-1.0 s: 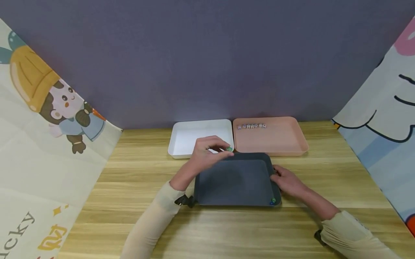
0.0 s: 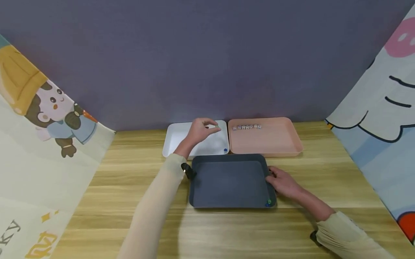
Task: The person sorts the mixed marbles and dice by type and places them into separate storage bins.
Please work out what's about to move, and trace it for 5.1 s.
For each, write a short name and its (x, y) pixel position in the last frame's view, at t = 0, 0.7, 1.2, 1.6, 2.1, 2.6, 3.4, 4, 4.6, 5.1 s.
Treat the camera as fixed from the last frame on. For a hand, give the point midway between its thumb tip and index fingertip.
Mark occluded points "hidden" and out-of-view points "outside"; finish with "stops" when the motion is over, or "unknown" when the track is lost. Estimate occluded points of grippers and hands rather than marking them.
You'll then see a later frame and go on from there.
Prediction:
light green marble: (218, 127) (218, 126) (220, 134) (226, 147) stops
blue marble: (267, 205) (267, 205) (267, 205) (267, 205) (267, 205) (267, 205) (264, 205) (262, 205) (252, 193) (243, 183)
left hand: (221, 127) (221, 126) (220, 131) (229, 132) (255, 179) (267, 197) (269, 207) (268, 209) (262, 204) (245, 187)

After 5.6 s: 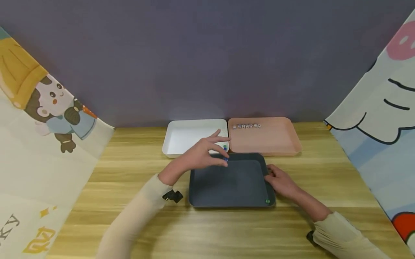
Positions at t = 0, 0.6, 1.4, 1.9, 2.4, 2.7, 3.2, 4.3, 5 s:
blue marble: (226, 160) (216, 149) (216, 137) (222, 121) (217, 123) (219, 128) (221, 132) (226, 143) (226, 143)
left hand: (230, 164) (220, 152) (220, 140) (225, 124) (221, 126) (221, 129) (224, 133) (230, 139) (260, 189)

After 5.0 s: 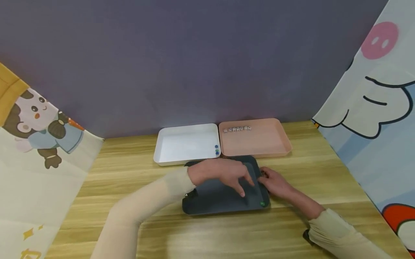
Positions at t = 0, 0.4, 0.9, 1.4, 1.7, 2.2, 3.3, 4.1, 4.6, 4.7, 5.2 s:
green marble: (263, 204) (263, 204) (263, 204) (258, 204) (256, 207) (243, 182) (209, 161) (206, 146) (209, 126) (211, 125) (210, 133)
left hand: (252, 191) (260, 201) (260, 210) (261, 212) (259, 210) (245, 186) (212, 165) (209, 147) (212, 127) (213, 126) (213, 134)

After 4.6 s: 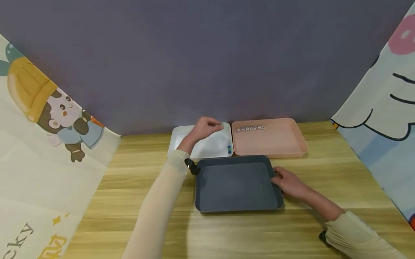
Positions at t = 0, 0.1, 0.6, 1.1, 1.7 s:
green marble: (222, 125) (224, 124) (222, 132) (227, 136) (227, 145)
left hand: (225, 127) (226, 126) (225, 133) (230, 137) (229, 135)

